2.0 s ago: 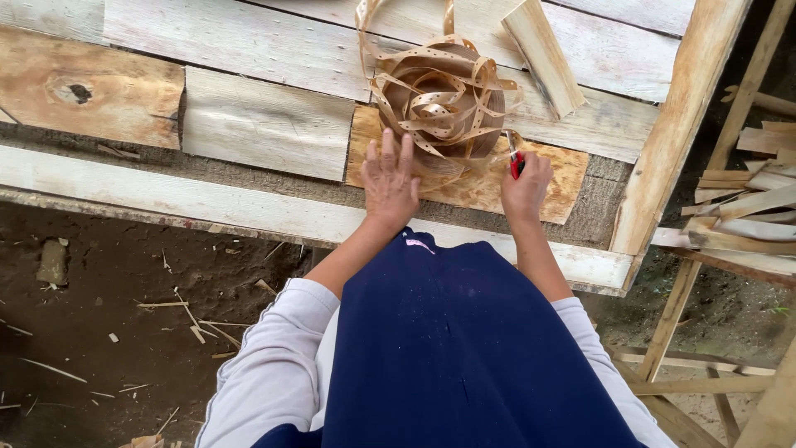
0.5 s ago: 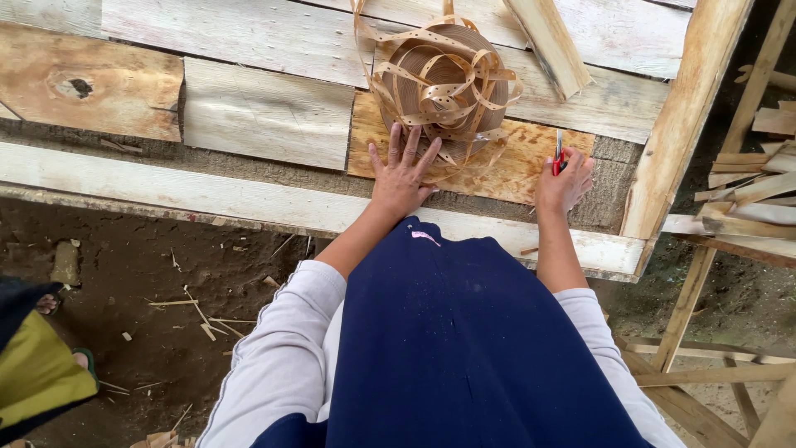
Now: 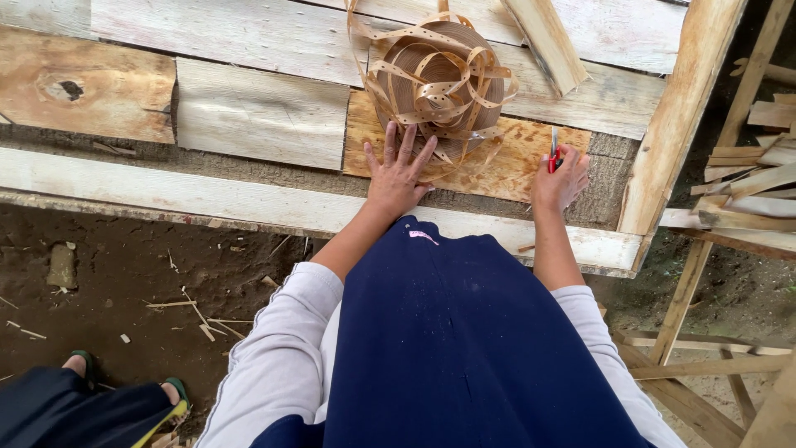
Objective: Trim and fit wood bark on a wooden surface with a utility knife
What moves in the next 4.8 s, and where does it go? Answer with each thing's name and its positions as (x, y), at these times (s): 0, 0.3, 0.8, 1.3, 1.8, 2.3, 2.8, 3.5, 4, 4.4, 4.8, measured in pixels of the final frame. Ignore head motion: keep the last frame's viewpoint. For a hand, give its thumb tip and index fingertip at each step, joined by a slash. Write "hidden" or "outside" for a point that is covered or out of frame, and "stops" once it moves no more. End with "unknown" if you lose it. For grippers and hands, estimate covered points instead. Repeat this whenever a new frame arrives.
red utility knife: (553, 159) (552, 159) (507, 164) (510, 159) (539, 133) (467, 121) (311, 2) outside outside (620, 98) (666, 164)
long pale bark strip: hidden hidden hidden hidden hidden outside outside outside outside outside (711, 110)
left hand: (428, 188)/(436, 139) (429, 188)/(436, 139) (429, 188)/(437, 139) (437, 185)/(434, 139) (425, 161)/(434, 148) (384, 87)/(387, 81) outside outside outside outside (591, 89)/(593, 83)
right hand: (546, 157)/(561, 149) (543, 157)/(559, 147) (501, 166)/(516, 143) (502, 166)/(517, 143) (528, 134)/(537, 131) (443, 126)/(448, 116) outside outside outside (592, 99)/(595, 64) (635, 145)/(675, 164)

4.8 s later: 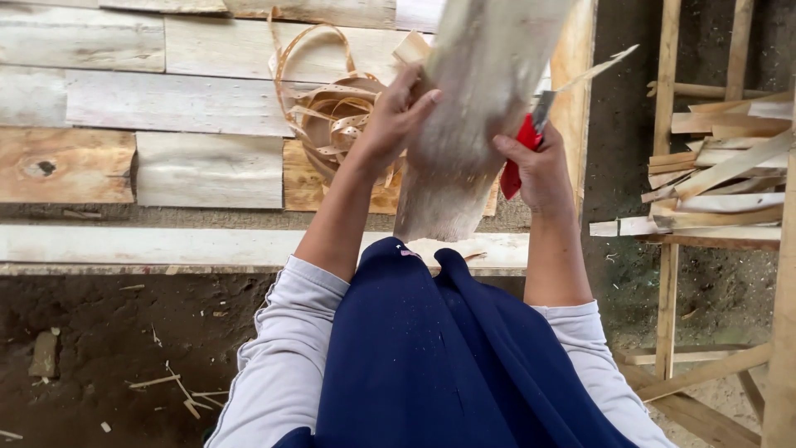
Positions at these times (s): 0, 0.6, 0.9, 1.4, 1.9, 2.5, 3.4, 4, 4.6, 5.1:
red utility knife: (522, 149) (568, 192) (569, 212) (588, 228) (583, 229) (589, 233) (583, 232) (600, 239) (551, 179) (549, 179)
long pale bark strip: (479, 87) (653, 108) (648, 153) (661, 188) (650, 187) (652, 194) (651, 189) (650, 185) (666, 179) (670, 180)
left hand: (437, 98)/(437, 94) (472, 184)/(476, 142) (499, 221)/(505, 183) (521, 220)/(536, 189) (528, 215)/(540, 186) (503, 202)/(526, 189) (519, 216)/(522, 171) (517, 214)/(527, 172) (504, 194)/(527, 174) (522, 203)/(535, 181)
right hand: (495, 140)/(528, 148) (569, 172)/(601, 166) (573, 190)/(592, 192) (595, 209)/(605, 213) (591, 210)/(594, 212) (598, 214)/(600, 218) (590, 213)/(607, 219) (604, 220)/(616, 227) (539, 196)/(550, 159) (542, 189)/(552, 159)

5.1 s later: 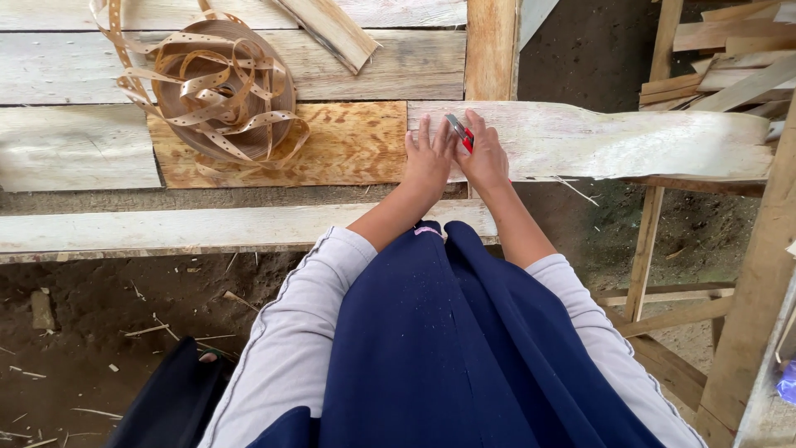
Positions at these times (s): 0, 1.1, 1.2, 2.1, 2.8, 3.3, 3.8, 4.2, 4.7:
red utility knife: (464, 137) (468, 131) (467, 131) (467, 165) (467, 191) (463, 212) (472, 150) (467, 130) (472, 138)
right hand: (457, 149)/(468, 112) (463, 152)/(475, 139) (464, 153)/(474, 140) (467, 189)/(474, 175) (467, 214)/(474, 201) (464, 234)/(467, 225) (465, 167)/(477, 158) (461, 148)/(474, 136) (467, 152)/(475, 138)

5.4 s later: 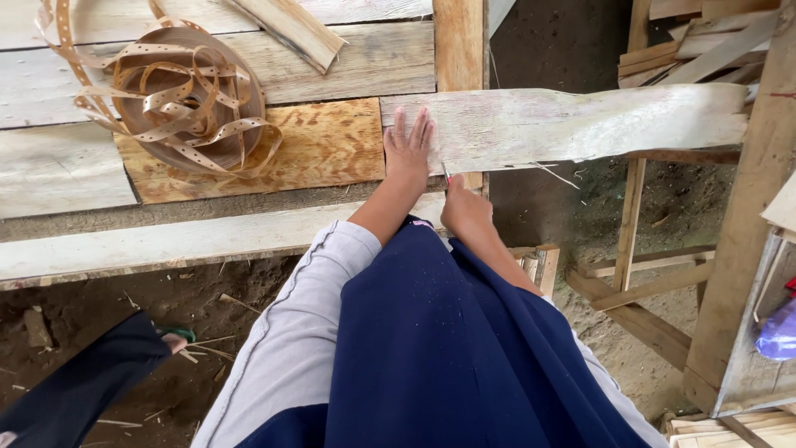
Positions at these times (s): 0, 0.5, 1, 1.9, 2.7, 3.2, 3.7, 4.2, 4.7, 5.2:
red utility knife: (448, 183) (453, 155) (445, 124) (444, 147) (446, 165) (448, 185) (446, 199) (449, 205) (446, 199) (443, 192)
left hand: (425, 167)/(429, 124) (415, 163)/(429, 125) (414, 163)/(431, 125) (408, 167)/(431, 127) (428, 157)/(447, 127) (430, 155)/(446, 127) (422, 162)/(445, 126) (422, 170)/(442, 126) (427, 176)/(442, 127) (419, 175)/(442, 128)
right hand: (451, 208)/(455, 196) (448, 175)/(458, 165) (442, 139)/(451, 127) (448, 170)/(449, 158) (449, 188)/(454, 175) (452, 208)/(453, 199) (450, 218)/(451, 214) (444, 219)/(456, 214) (443, 219)/(454, 212) (442, 203)/(453, 210)

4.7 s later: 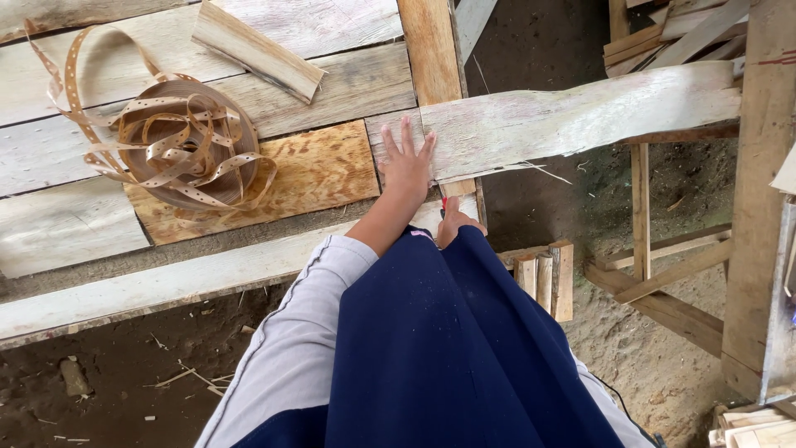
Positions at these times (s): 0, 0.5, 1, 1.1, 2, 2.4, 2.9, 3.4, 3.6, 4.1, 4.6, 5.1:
red utility knife: (444, 204) (438, 197) (438, 199) (440, 201) (445, 205) (506, 187) (503, 176) (497, 185) (503, 184) (502, 188) (478, 199) (512, 172)
long pale bark strip: (553, 123) (551, 122) (547, 125) (548, 128) (550, 124) (554, 125) (555, 125) (553, 138) (566, 138) (605, 132) (631, 146) (620, 84)
left hand: (420, 184)/(428, 135) (411, 183)/(428, 135) (411, 176)/(428, 136) (411, 176)/(428, 137) (421, 181)/(429, 133) (419, 183)/(427, 134) (410, 172)/(413, 131) (424, 159)/(414, 131) (426, 159)/(416, 130) (411, 166)/(416, 131) (406, 176)/(414, 135) (425, 177)/(409, 129)
right hand: (443, 224)/(454, 217) (438, 208)/(451, 214) (442, 214)/(450, 223) (442, 212)/(449, 213) (444, 223)/(449, 208) (503, 170)/(518, 169) (505, 160)/(514, 154) (506, 165)/(507, 161) (509, 164)/(513, 158) (502, 171)/(519, 169) (465, 180)/(471, 193) (506, 150)/(521, 157)

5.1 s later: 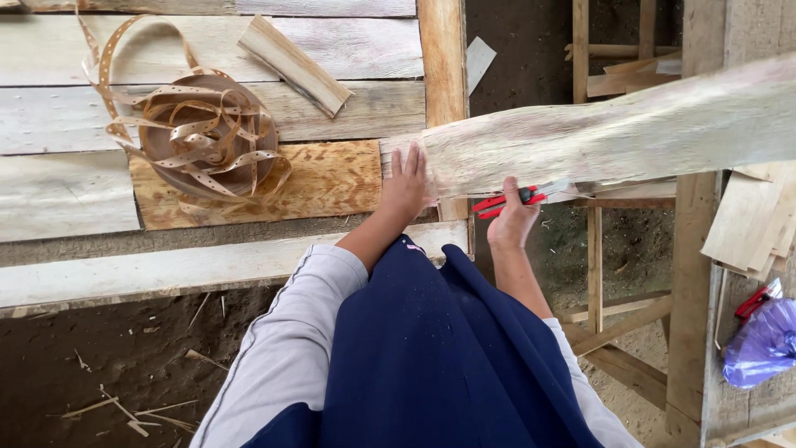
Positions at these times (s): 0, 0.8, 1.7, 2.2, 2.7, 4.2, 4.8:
red utility knife: (511, 200) (528, 179) (454, 158) (442, 177) (369, 197) (359, 199) (422, 179)
long pale bark strip: (603, 139) (538, 118) (489, 84) (444, 103) (447, 96) (452, 92) (457, 85)
left hand: (430, 200)/(421, 156) (411, 162)/(414, 158) (342, 197)/(335, 193) (332, 203)/(320, 199) (327, 218)/(290, 207) (353, 203)/(343, 170) (355, 202)/(342, 170)
right hand: (508, 181)/(520, 189) (536, 155)/(537, 154) (439, 140)/(451, 137) (423, 168)/(442, 160) (364, 209)/(374, 196) (355, 207)/(368, 202) (404, 184)/(415, 173)

